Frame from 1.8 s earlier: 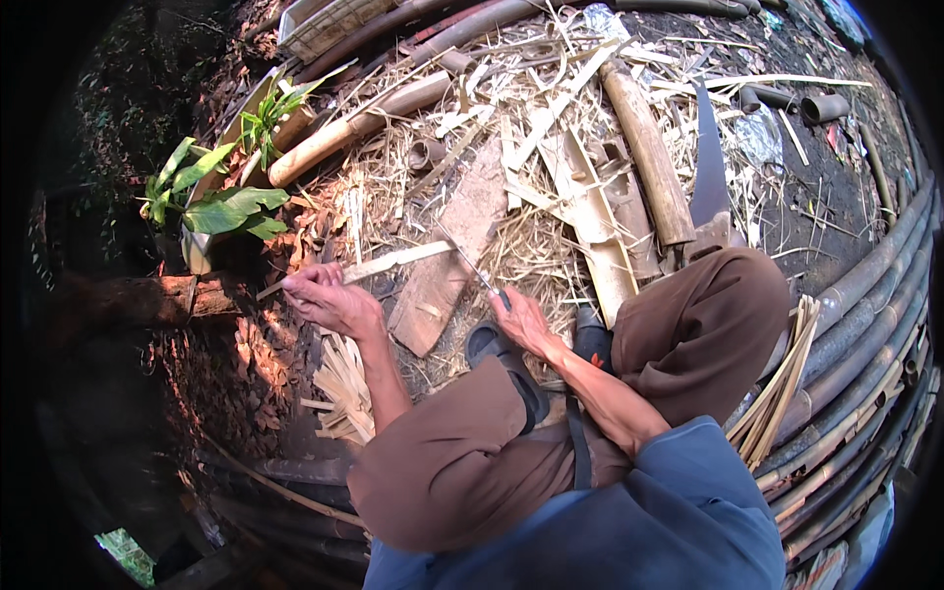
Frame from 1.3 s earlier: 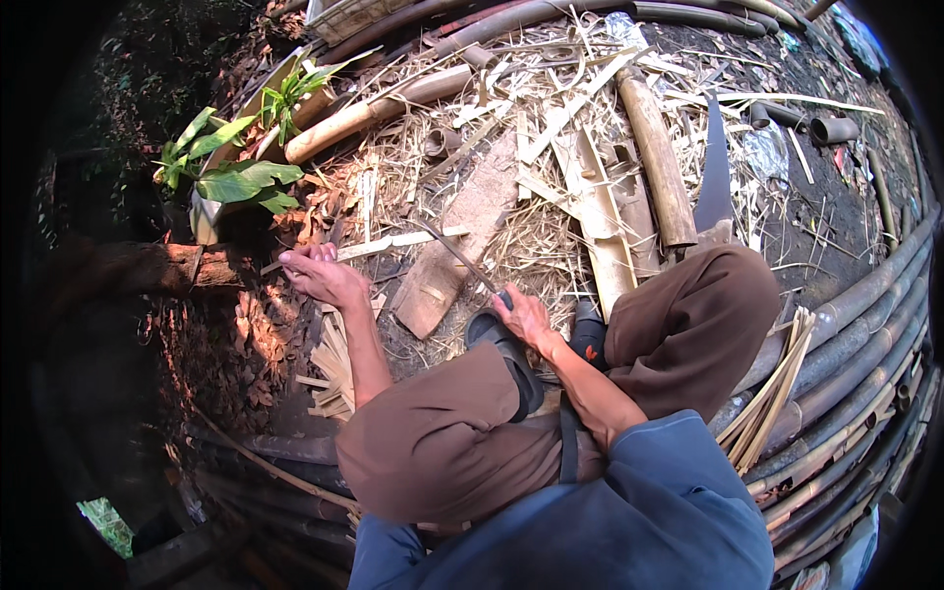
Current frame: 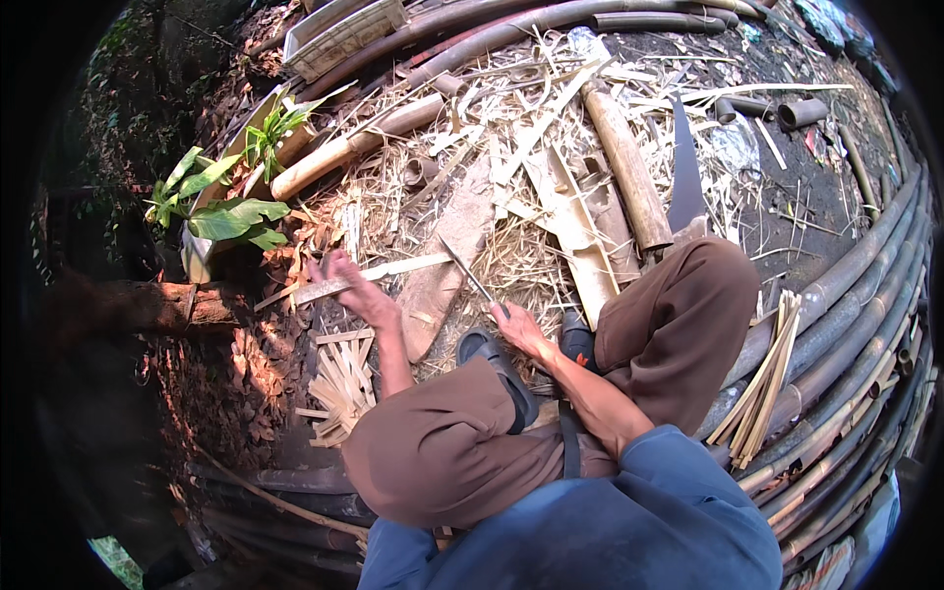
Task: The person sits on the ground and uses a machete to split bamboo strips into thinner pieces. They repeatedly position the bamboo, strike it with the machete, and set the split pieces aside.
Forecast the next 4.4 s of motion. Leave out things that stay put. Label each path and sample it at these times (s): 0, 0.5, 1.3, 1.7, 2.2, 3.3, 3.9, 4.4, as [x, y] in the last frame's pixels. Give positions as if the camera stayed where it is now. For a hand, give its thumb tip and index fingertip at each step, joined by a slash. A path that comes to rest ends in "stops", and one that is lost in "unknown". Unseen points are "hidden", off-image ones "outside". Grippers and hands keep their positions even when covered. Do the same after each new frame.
machete with black handle: [475, 280] [472, 279] [474, 279] [434, 290] [399, 300] [405, 301] [421, 277] [420, 274]
flat bamboo strip: [372, 274] [326, 261] [365, 261] [354, 283] [368, 285] [364, 278] [391, 286] [383, 286]
left hand: [334, 265]/[318, 256] [307, 276]/[325, 250] [368, 257]/[365, 252] [260, 288]/[298, 289] [272, 286]/[311, 292] [287, 279]/[308, 280] [315, 298]/[337, 302] [306, 301]/[329, 303]
right hand: [494, 307]/[504, 315] [484, 324]/[491, 305] [491, 320]/[495, 296] [451, 319]/[459, 307] [442, 322]/[456, 321] [425, 326]/[430, 314] [454, 314]/[464, 307] [444, 311]/[452, 318]

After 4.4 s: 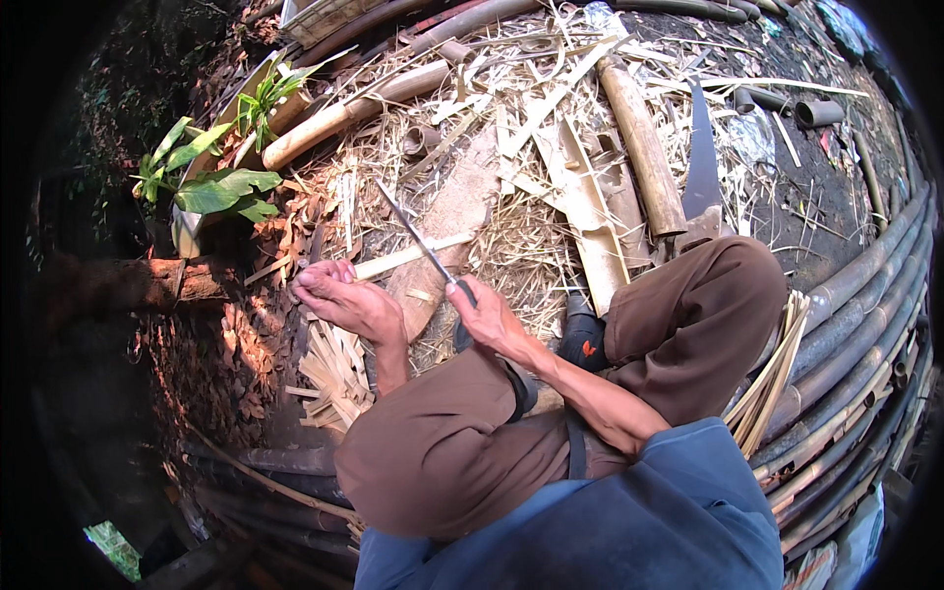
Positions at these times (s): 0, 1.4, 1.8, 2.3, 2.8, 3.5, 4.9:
machete with black handle: [428, 248] [441, 262] [422, 271] [454, 264] [490, 258] [442, 257] [486, 254]
flat bamboo strip: [388, 261] [386, 271] [381, 272] [381, 268] [364, 256] [361, 262] [366, 231]
left hand: [302, 276]/[327, 278] [291, 301]/[327, 306] [289, 306]/[326, 309] [288, 298]/[327, 302] [280, 277]/[288, 272] [258, 276]/[293, 280] [366, 228]/[328, 225]
right hand: [452, 289]/[459, 297] [469, 295]/[479, 291] [460, 304]/[470, 295] [487, 303]/[496, 298] [509, 290]/[517, 301] [473, 294]/[481, 286] [505, 283]/[510, 295]

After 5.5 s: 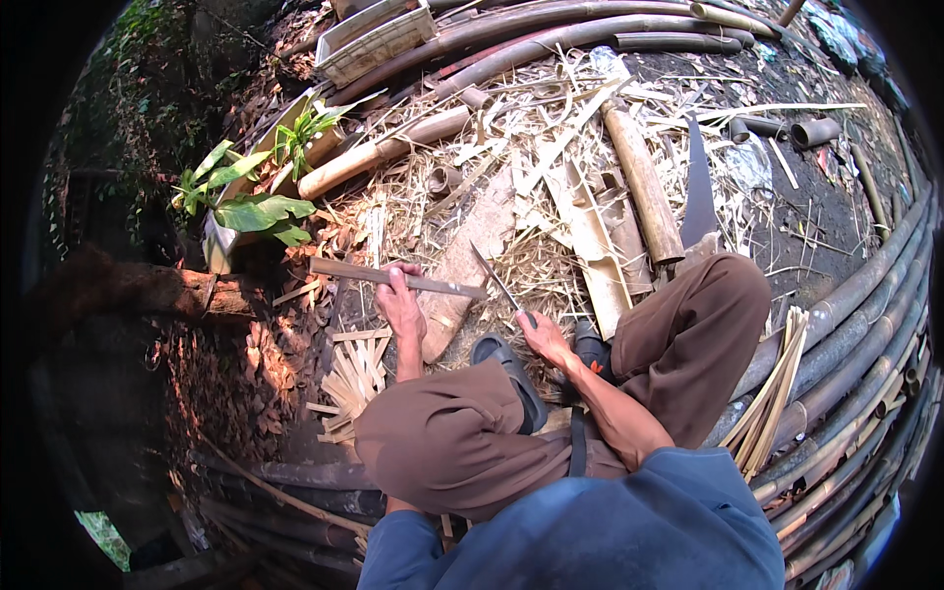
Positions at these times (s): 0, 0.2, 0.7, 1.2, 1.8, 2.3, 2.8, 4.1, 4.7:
machete with black handle: [503, 286] [494, 286] [452, 301] [489, 298] [492, 295] [497, 290] [495, 287] [432, 236] [435, 245]
flat bamboo strip: [398, 279] [386, 271] [394, 288] [395, 289] [396, 289] [401, 285] [395, 266] [440, 241] [441, 245]
left hand: [393, 268]/[403, 264] [388, 261]/[393, 254] [320, 296]/[348, 294] [319, 292]/[348, 295] [319, 296]/[347, 296] [322, 288]/[352, 288] [326, 273]/[349, 240] [423, 241]/[451, 255] [428, 243]/[454, 257]
right hand: [519, 312]/[528, 326] [511, 315]/[518, 328] [483, 330]/[491, 317] [506, 323]/[518, 325] [506, 316]/[519, 319] [511, 316]/[523, 317] [513, 312]/[524, 318] [486, 289]/[477, 266] [484, 300]/[475, 273]

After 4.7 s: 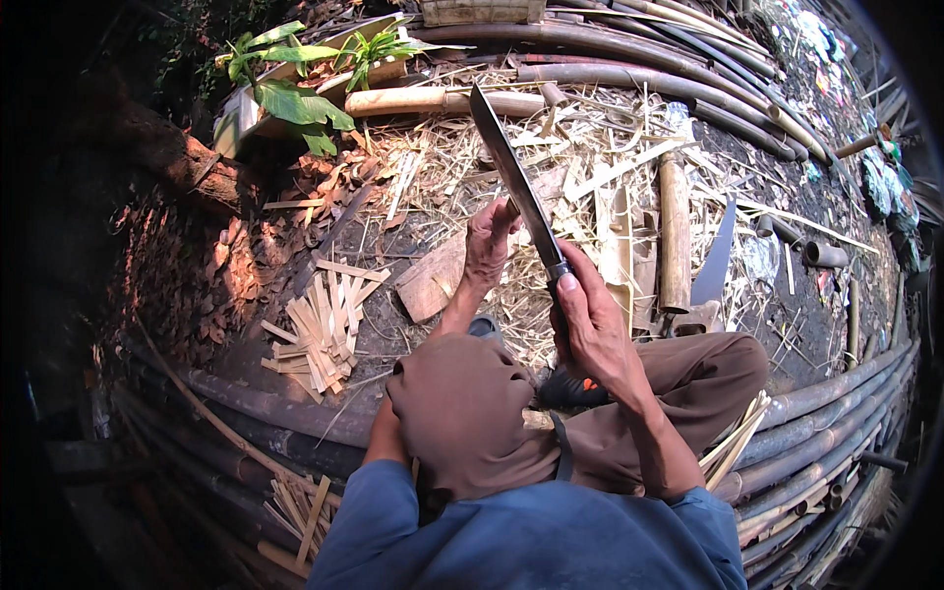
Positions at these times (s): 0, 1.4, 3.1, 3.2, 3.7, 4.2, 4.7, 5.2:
machete with black handle: [531, 209] [522, 213] [570, 203] [571, 204] [559, 211] [556, 207] [577, 154] [547, 218]
flat bamboo strip: [510, 212] [507, 191] [576, 169] [578, 169] [568, 171] stops
left hand: [505, 205]/[513, 229] [521, 86]/[515, 86] [603, 147]/[585, 139] [604, 148]/[587, 140] [594, 145]/[581, 142] [583, 140]/[571, 135] stops
right hand: [563, 278]/[552, 251] [536, 252]/[536, 223] [576, 244]/[582, 231] [577, 244]/[584, 231] [567, 233]/[564, 249] [568, 225]/[563, 247] [592, 204]/[579, 229] [556, 242]/[555, 256]

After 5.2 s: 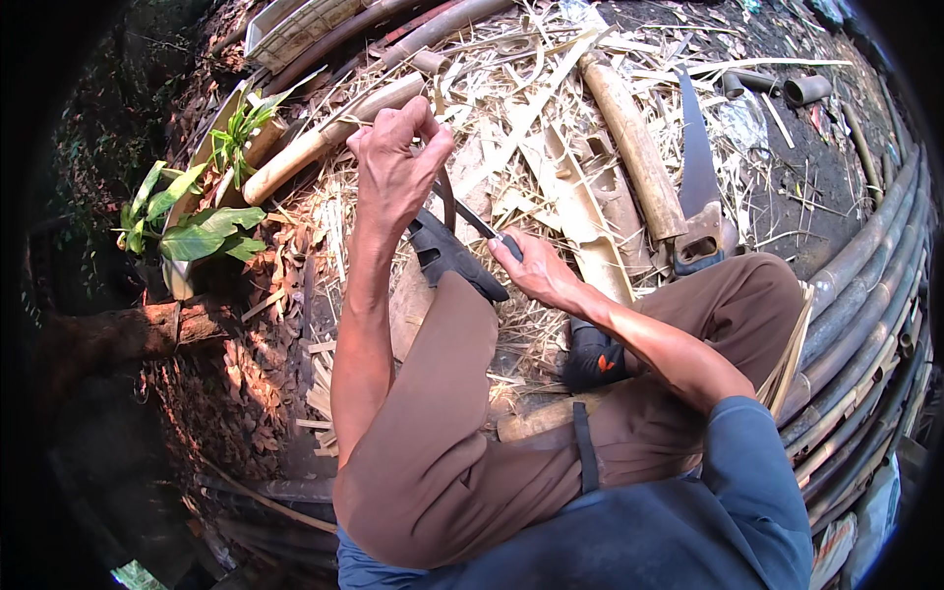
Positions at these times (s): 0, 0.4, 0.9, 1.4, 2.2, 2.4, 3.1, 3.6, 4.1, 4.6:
machete with black handle: [472, 218] [469, 220] [462, 236] [439, 274] [468, 281] [421, 314] [476, 288] [461, 296] [485, 280] [468, 261]
flat bamboo strip: [443, 177] [437, 178] [422, 210] [367, 277] [382, 299] [367, 311] [374, 309] [357, 320] [364, 279] [305, 477]
left hand: [442, 130]/[426, 135] [432, 138]/[414, 147] [413, 168]/[395, 183] [269, 282]/[289, 272] [291, 336]/[314, 333] [277, 344]/[301, 340] [288, 343]/[310, 338] [271, 346]/[306, 333] [358, 278]/[364, 271] [352, 487]/[343, 490]
right hand: [493, 242]/[504, 252] [494, 244]/[502, 251] [489, 262]/[503, 256] [458, 310]/[474, 322] [492, 323]/[502, 327] [468, 342]/[477, 334] [500, 325]/[513, 321] [494, 329]/[505, 326] [513, 308]/[522, 306] [535, 306]/[540, 304]

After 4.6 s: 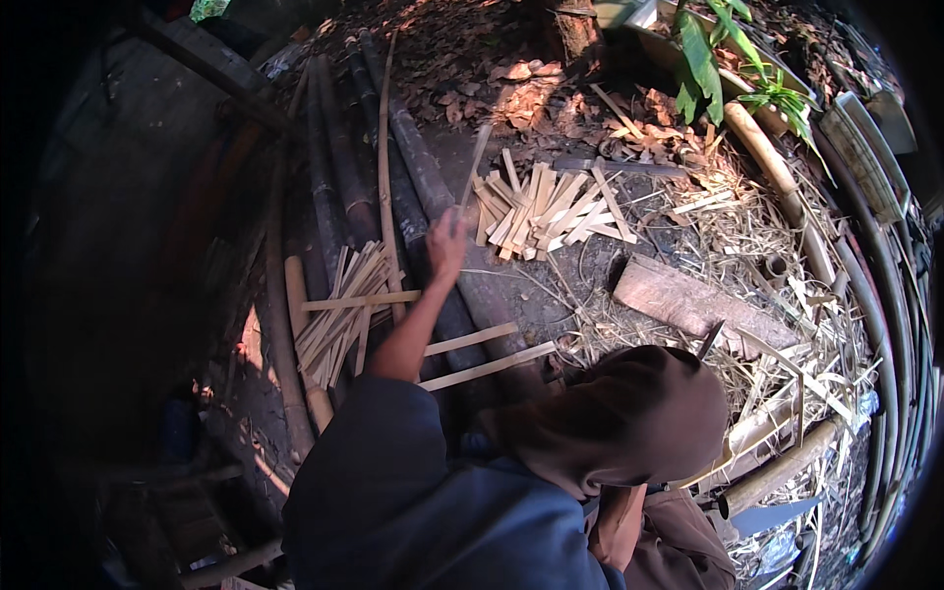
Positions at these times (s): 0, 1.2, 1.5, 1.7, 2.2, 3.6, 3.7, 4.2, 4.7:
machete with black handle: [710, 341] [658, 364] [651, 371] [652, 363] [657, 364] [716, 309] [691, 313] [713, 326] [698, 336]
thin bent bamboo shaving: [794, 369] [813, 363] [885, 450] [821, 494] stops
flat bamboo strip: [819, 392] [819, 392] [819, 392] [822, 384] [823, 386] [737, 301] [735, 296] [746, 300] [746, 306]
left hand: [472, 222]/[463, 210] [755, 338]/[757, 332] [829, 412]/[838, 388] [784, 367]/[796, 356] [807, 354]/[803, 349] [735, 225]/[731, 237] [731, 218]/[728, 231] [744, 223]/[739, 234] [750, 223]/[745, 233]
right hand: [675, 404]/[669, 404] [627, 388]/[638, 395] [628, 383]/[635, 393] [629, 382]/[637, 389] [628, 388]/[635, 394] [682, 350]/[684, 354] [678, 348]/[677, 353] [684, 364]/[678, 369] [676, 373]/[671, 378]

